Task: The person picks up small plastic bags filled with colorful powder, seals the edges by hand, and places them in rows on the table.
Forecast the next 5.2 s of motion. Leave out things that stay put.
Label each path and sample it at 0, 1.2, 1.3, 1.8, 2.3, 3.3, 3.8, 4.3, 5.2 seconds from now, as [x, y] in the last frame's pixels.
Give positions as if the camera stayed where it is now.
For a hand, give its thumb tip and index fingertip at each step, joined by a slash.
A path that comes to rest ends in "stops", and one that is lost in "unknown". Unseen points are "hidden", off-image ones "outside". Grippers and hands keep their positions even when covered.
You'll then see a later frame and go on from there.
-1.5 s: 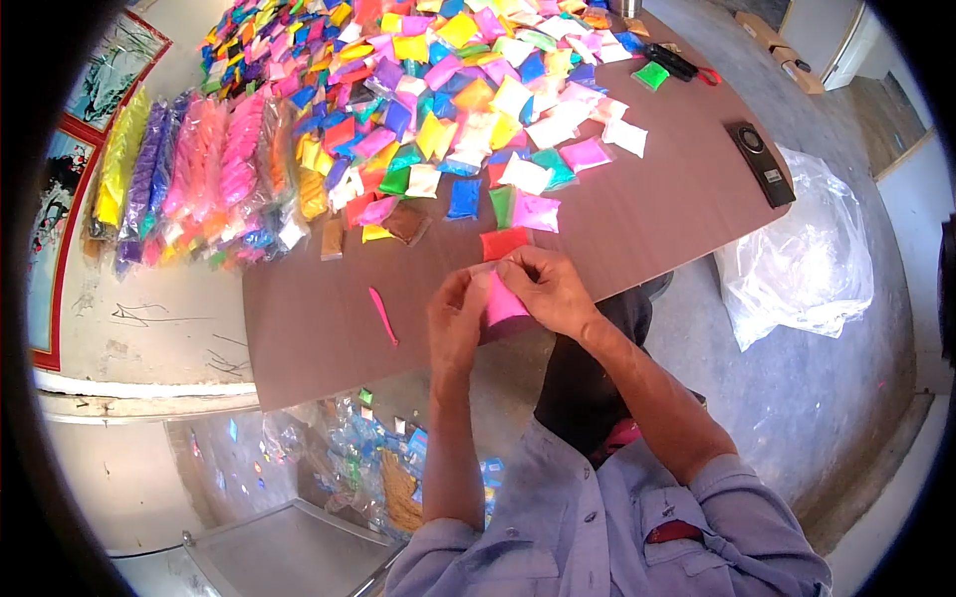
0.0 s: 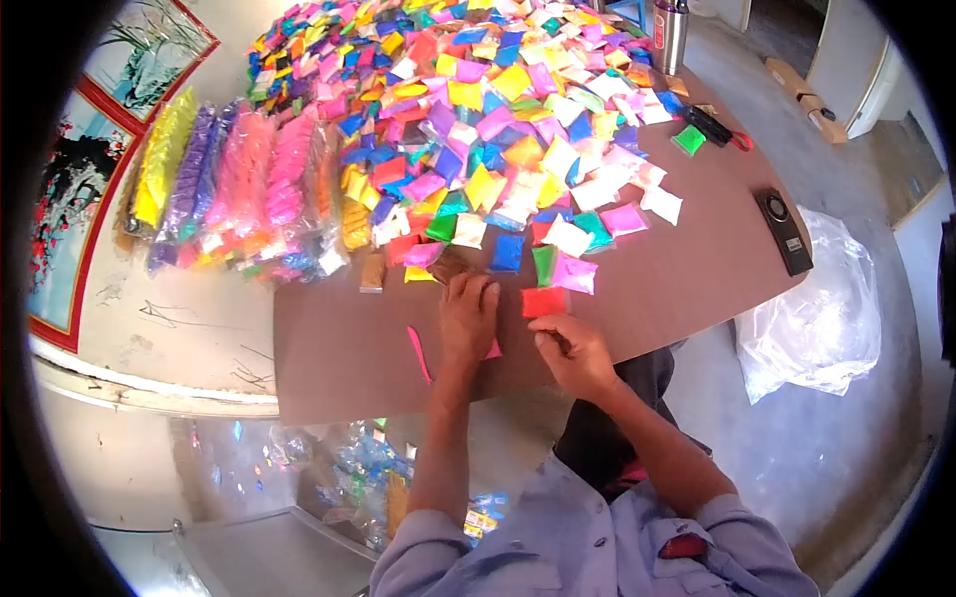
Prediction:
magenta powder bag: [574, 273] [574, 273] [594, 248] [585, 241] [574, 334] [673, 228] stops
pink powder bag: [623, 219] [623, 219] [623, 219] [623, 219] [623, 219] [623, 219] [650, 191] [589, 318] [560, 327]
red powder bag: [545, 301] [545, 301] [545, 301] [605, 271] [613, 266] stops
green powder bag: [544, 264] [544, 264] [553, 262] [608, 246] [608, 232] stops
left hand: [492, 287]/[484, 279] [613, 265]/[589, 232] [622, 249]/[599, 222] [611, 241]/[611, 245] [571, 345]/[577, 333] [561, 359]/[553, 344] [565, 346]/[556, 337] [566, 359]/[557, 348] [536, 355]/[548, 344]
right hand: [540, 338]/[535, 328] [607, 320]/[609, 308] [607, 319]/[608, 307] [613, 316]/[616, 307] [618, 309]/[615, 293] [673, 223]/[679, 205] [659, 203]/[660, 188] [605, 324]/[595, 311] [578, 337]/[573, 323]

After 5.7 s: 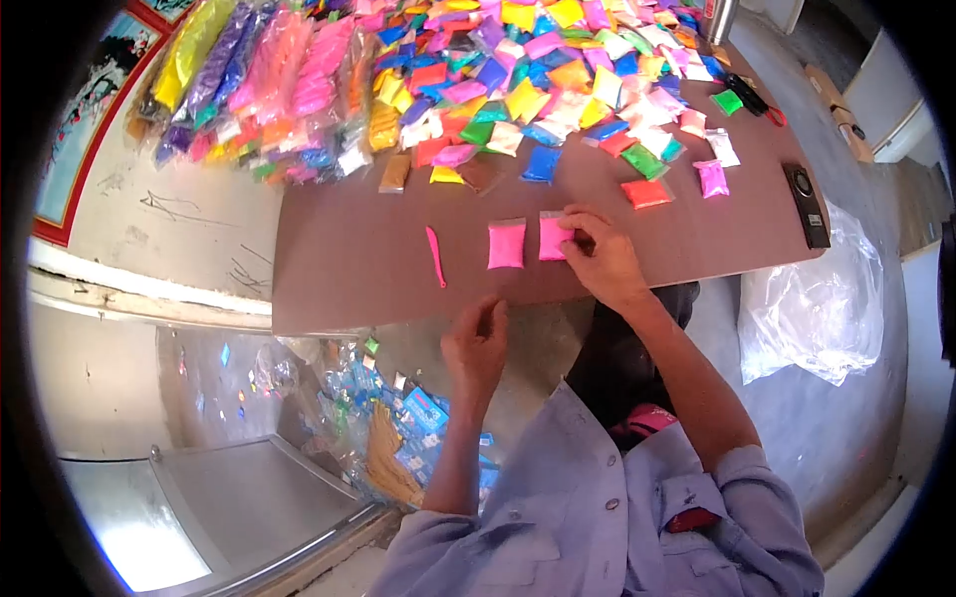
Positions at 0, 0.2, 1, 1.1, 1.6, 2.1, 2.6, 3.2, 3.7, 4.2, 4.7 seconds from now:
pink powder bag: [556, 236] [548, 239] [545, 241] [547, 246] [605, 242] [619, 245] [614, 244] [609, 261] [611, 261] [614, 245] [617, 236]
left hand: [498, 306]/[494, 301] [516, 310]/[512, 301] [525, 265]/[515, 257] [534, 263]/[523, 254] [608, 259]/[598, 248] [617, 254]/[609, 248] [609, 242]/[610, 240] [609, 243]/[613, 243] [614, 252]/[614, 253] [616, 254]/[612, 255] [627, 250]/[617, 264]
right hand: [568, 242]/[565, 225] [562, 246]/[557, 230] [564, 246]/[560, 208] [562, 253]/[559, 221] [625, 241]/[617, 226] [629, 245]/[621, 232] [621, 243]/[615, 232] [623, 245]/[615, 244] [626, 242]/[619, 240] [636, 232]/[626, 231] [635, 231]/[631, 227]

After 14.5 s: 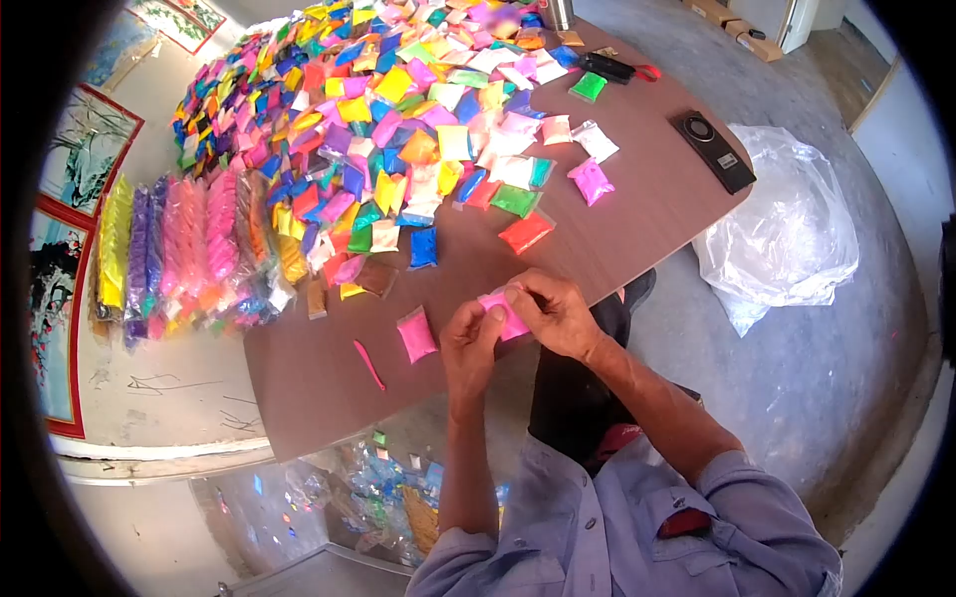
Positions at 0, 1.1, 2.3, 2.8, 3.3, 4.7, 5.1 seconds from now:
pink powder bag: [505, 313] [543, 385] [542, 379] [542, 374] [529, 366] [499, 299] [501, 309]
left hand: [497, 310]/[501, 305] [541, 387]/[543, 378] [544, 396]/[549, 392] [542, 390]/[547, 387] [519, 360]/[523, 366] [490, 294]/[496, 291] [490, 292]/[494, 290]
right hand: [513, 294]/[512, 293] [549, 364]/[546, 366] [551, 371]/[541, 380] [548, 368]/[540, 373] [529, 346]/[519, 351] [505, 278]/[506, 281] [501, 283]/[499, 283]

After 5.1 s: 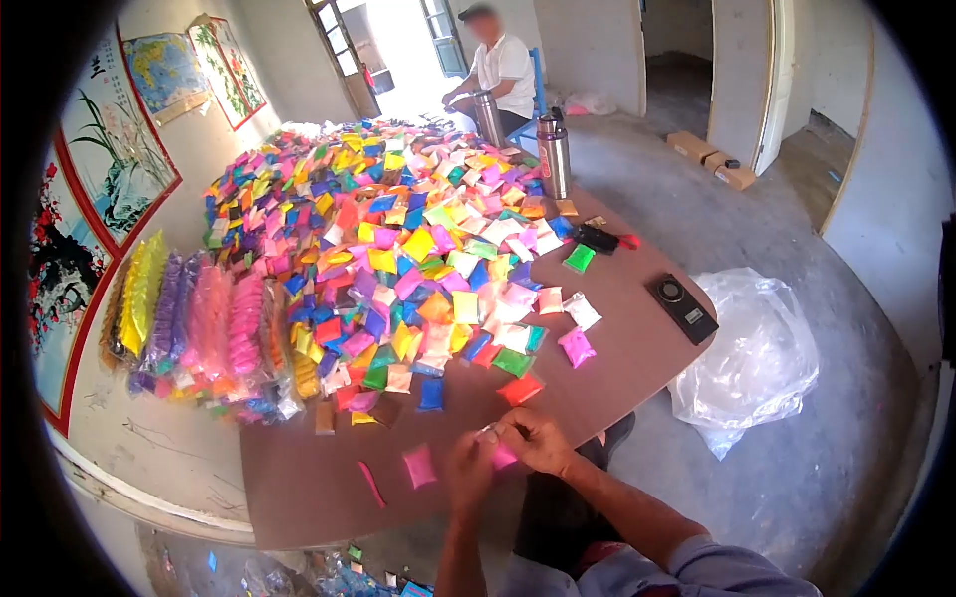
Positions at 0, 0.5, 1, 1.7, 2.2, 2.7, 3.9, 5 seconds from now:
pink powder bag: [499, 449] [495, 435] [496, 430] [501, 419] [494, 425] [496, 435] [500, 441] [497, 422]

